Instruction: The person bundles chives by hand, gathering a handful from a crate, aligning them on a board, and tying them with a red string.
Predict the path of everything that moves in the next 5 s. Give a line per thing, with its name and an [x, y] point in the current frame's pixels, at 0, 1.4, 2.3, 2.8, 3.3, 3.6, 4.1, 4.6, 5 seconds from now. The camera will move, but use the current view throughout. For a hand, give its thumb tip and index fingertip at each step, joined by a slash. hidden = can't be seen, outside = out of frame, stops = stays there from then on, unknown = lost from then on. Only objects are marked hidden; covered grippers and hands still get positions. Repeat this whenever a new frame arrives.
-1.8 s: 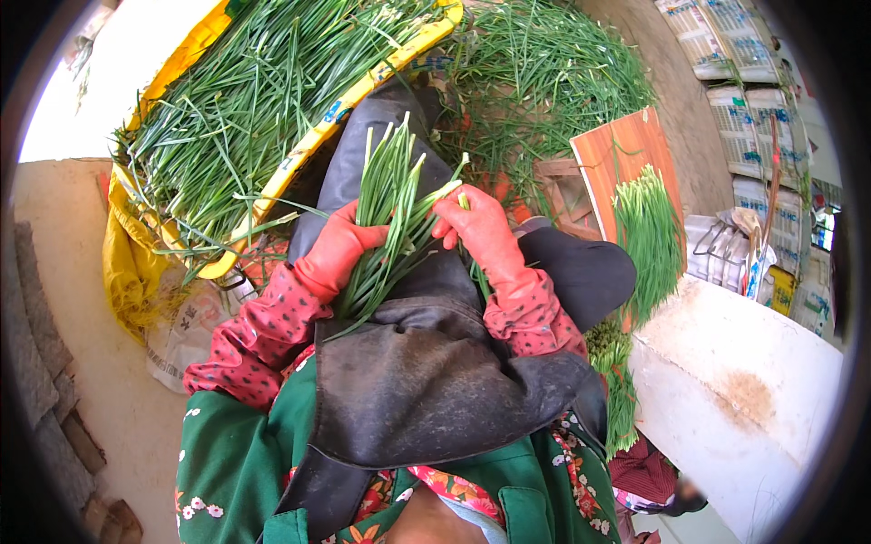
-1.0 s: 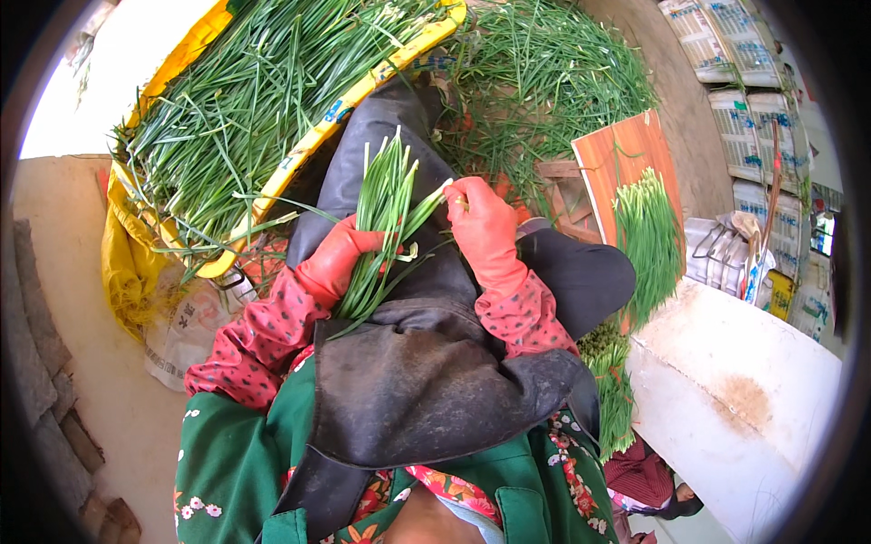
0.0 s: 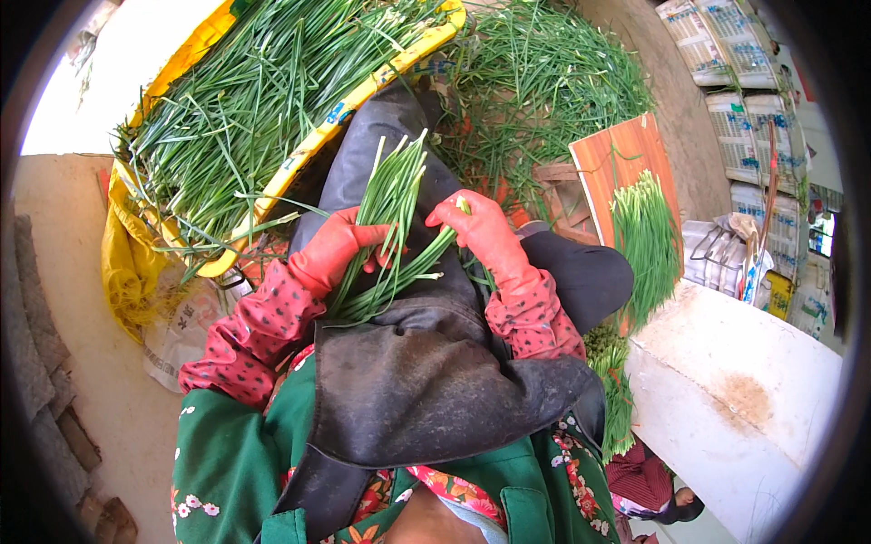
small handful of green chives: [385, 224] [386, 230] [404, 213] [396, 209] [409, 220] [372, 213] [403, 222] [415, 234] [538, 187]
left hand: [394, 226]/[401, 230] [391, 226]/[402, 233] [408, 231]/[418, 228] [395, 223]/[407, 233] [406, 235]/[419, 238] [383, 206]/[407, 213] [400, 213]/[417, 223] [413, 238]/[429, 248] [336, 189]/[356, 166]
right hand: [434, 207]/[434, 215] [453, 191]/[450, 189] [448, 159]/[447, 163] [530, 158]/[525, 157] [476, 147]/[463, 150] [551, 146]/[551, 148] [447, 159]/[437, 158] [451, 156]/[450, 161] [605, 117]/[600, 121]

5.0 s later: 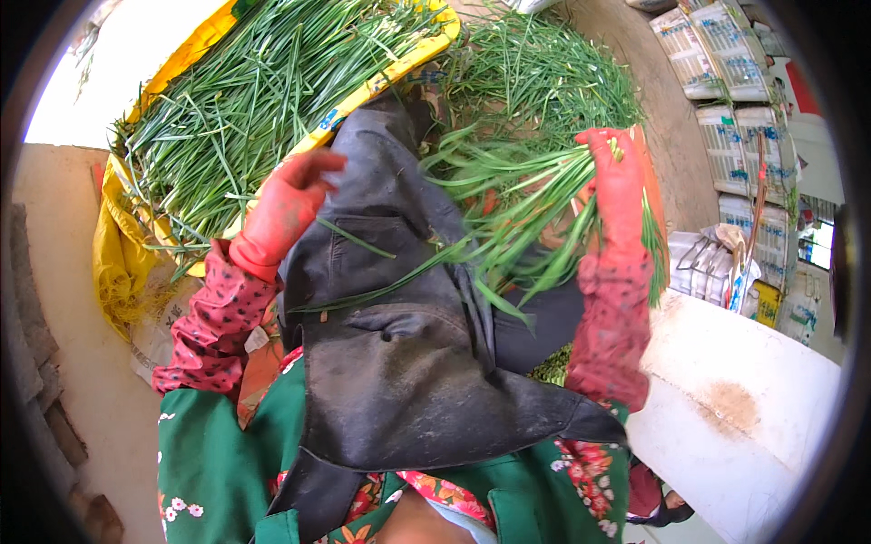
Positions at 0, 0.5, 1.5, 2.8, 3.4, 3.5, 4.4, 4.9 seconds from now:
small handful of green chives: [528, 197] [528, 202] [477, 243] [501, 199] [481, 182] [475, 183] [460, 219] [574, 271]
left hand: [333, 191]/[353, 169] [417, 257]/[433, 245] [525, 207]/[532, 220] [426, 264]/[434, 239] [448, 276]/[457, 274] [443, 271]/[453, 269] [359, 257]/[355, 266] [494, 271]/[460, 257]
right hand: [596, 131]/[591, 135] [611, 136]/[608, 139] [517, 148]/[493, 137] [471, 231]/[460, 196] [455, 227]/[443, 216] [452, 222]/[443, 216] [547, 234]/[562, 229] [520, 245]/[537, 226]

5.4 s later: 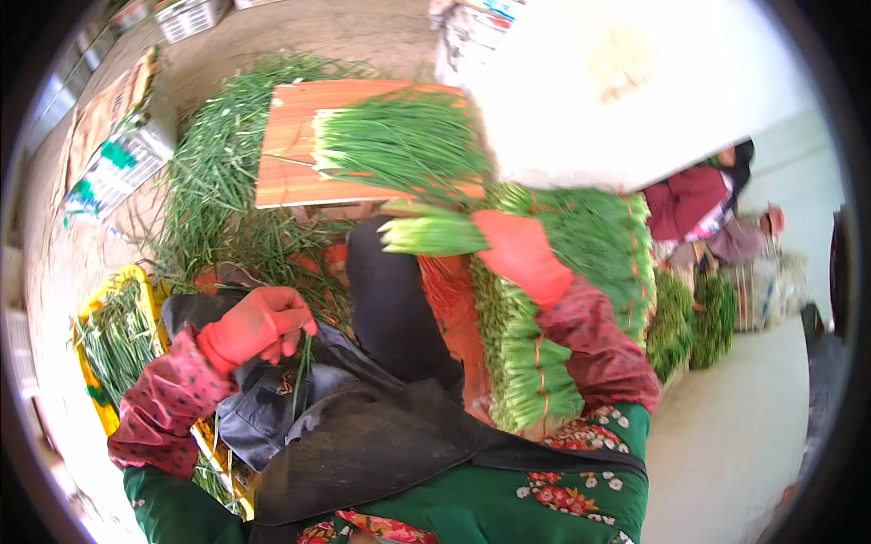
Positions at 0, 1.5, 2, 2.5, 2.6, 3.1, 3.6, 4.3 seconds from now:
large bundle of green chives: [397, 140] [385, 155] [393, 162] [404, 157] [401, 159] [400, 149] [398, 154] [395, 156]
red tying string: hidden hidden [356, 122] [413, 212] [406, 224] [352, 154] [354, 149] [358, 161]
left hand: [312, 316]/[312, 322] [358, 164]/[371, 133] [353, 174]/[350, 130] [343, 169]/[348, 131] [342, 168]/[347, 130] [350, 173]/[352, 133] [354, 164]/[352, 130] [353, 151]/[351, 129]
right hand: [471, 242]/[466, 226] [363, 121]/[364, 118] [368, 126]/[369, 125] [405, 225]/[417, 232] [392, 231]/[399, 235] [355, 135]/[353, 155] [355, 153]/[359, 149] [359, 136]/[365, 137]

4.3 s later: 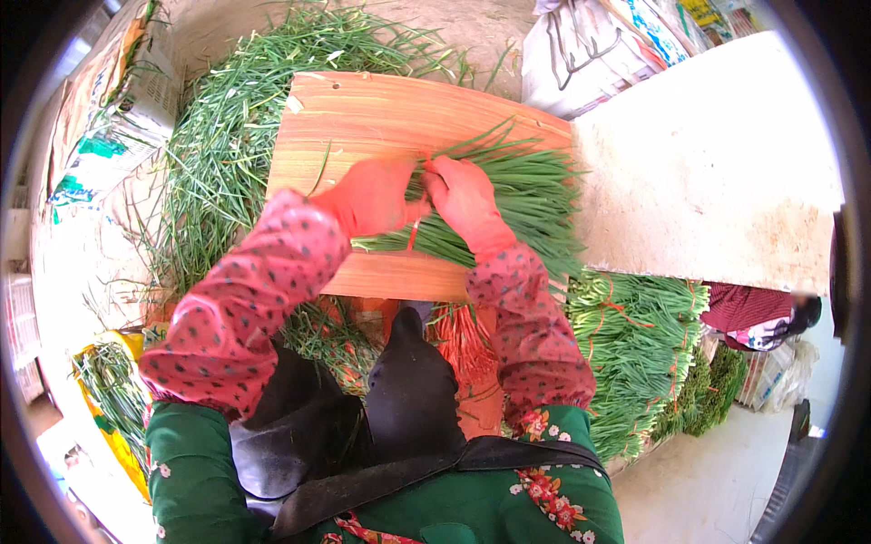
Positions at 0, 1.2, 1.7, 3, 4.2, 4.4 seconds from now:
red tying string: [418, 218] [428, 214] [439, 216] [448, 226] [445, 223] [440, 224]
left hand: [414, 202]/[414, 162] [430, 160]/[425, 155] [433, 162]/[434, 154] [433, 168]/[433, 152] [427, 163]/[438, 159] [426, 161]/[432, 154]
right hand: [426, 179]/[434, 179] [427, 170]/[437, 174] [433, 167]/[442, 171] [440, 164]/[448, 162] [433, 166]/[443, 170] [431, 162]/[441, 161]

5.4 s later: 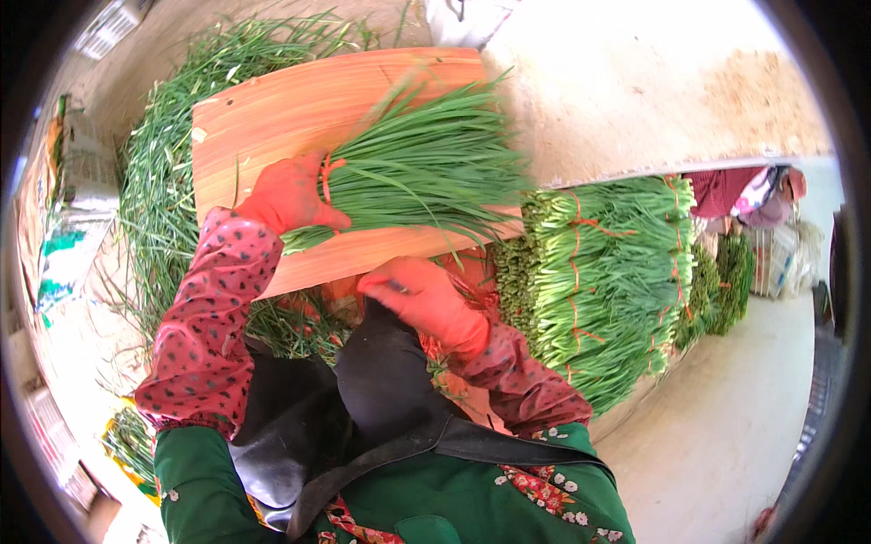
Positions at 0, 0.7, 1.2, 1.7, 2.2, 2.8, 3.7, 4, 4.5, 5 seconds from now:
large bundle of green chives: [401, 170] [394, 174] [408, 180] [408, 62] [389, 103] [365, 171] [370, 162] [363, 163] [338, 156] [338, 150]
red tying string: [327, 180] [337, 183] [363, 203] [321, 185] [329, 197] [336, 208] [345, 220] [344, 226] [299, 200] [317, 175]
left hand: [343, 225]/[328, 155] [342, 217]/[333, 149] [367, 205]/[356, 168] [352, 216]/[338, 143] [350, 241]/[328, 140] [340, 253]/[305, 193] [340, 255]/[311, 192] [337, 260]/[307, 197] [302, 236]/[284, 180] [317, 243]/[275, 176]
right hand: [374, 290]/[373, 285] [501, 153]/[468, 143] [394, 220]/[375, 216] [375, 208]/[377, 167] [375, 207]/[375, 170] [368, 241]/[374, 248] [343, 141]/[342, 133] [337, 205]/[324, 187] [331, 200]/[338, 187] [335, 188]/[350, 185]

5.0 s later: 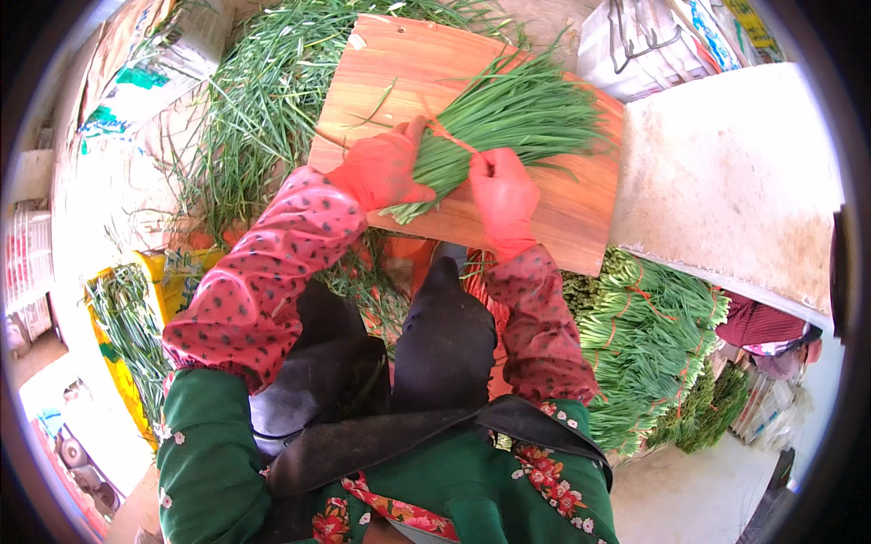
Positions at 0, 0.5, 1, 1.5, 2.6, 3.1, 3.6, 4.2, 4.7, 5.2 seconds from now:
large bundle of green chives: [490, 129] [507, 129] [494, 159] [487, 167] [474, 172] [479, 149] [471, 154] [488, 133] [478, 136] [480, 141]
red tying string: [456, 140] [441, 126] [495, 175] [508, 183] [482, 176] [488, 155] [488, 145] [489, 135] [491, 143] [488, 144]
left hand: [430, 199]/[418, 120] [432, 204]/[431, 122] [387, 94]/[347, 50] [412, 108]/[420, 84] [345, 93]/[350, 81] [335, 99]/[337, 82] [492, 116]/[486, 75] [460, 191]/[451, 164] [451, 167]/[456, 177] [420, 154]/[435, 169]
right hand: [467, 159]/[480, 163] [442, 131]/[449, 119] [536, 138]/[521, 142] [573, 135]/[546, 145] [501, 125]/[488, 128] [513, 99]/[501, 101] [500, 113]/[490, 109] [493, 89]/[497, 95] [496, 97]/[498, 102] [501, 96]/[496, 100]

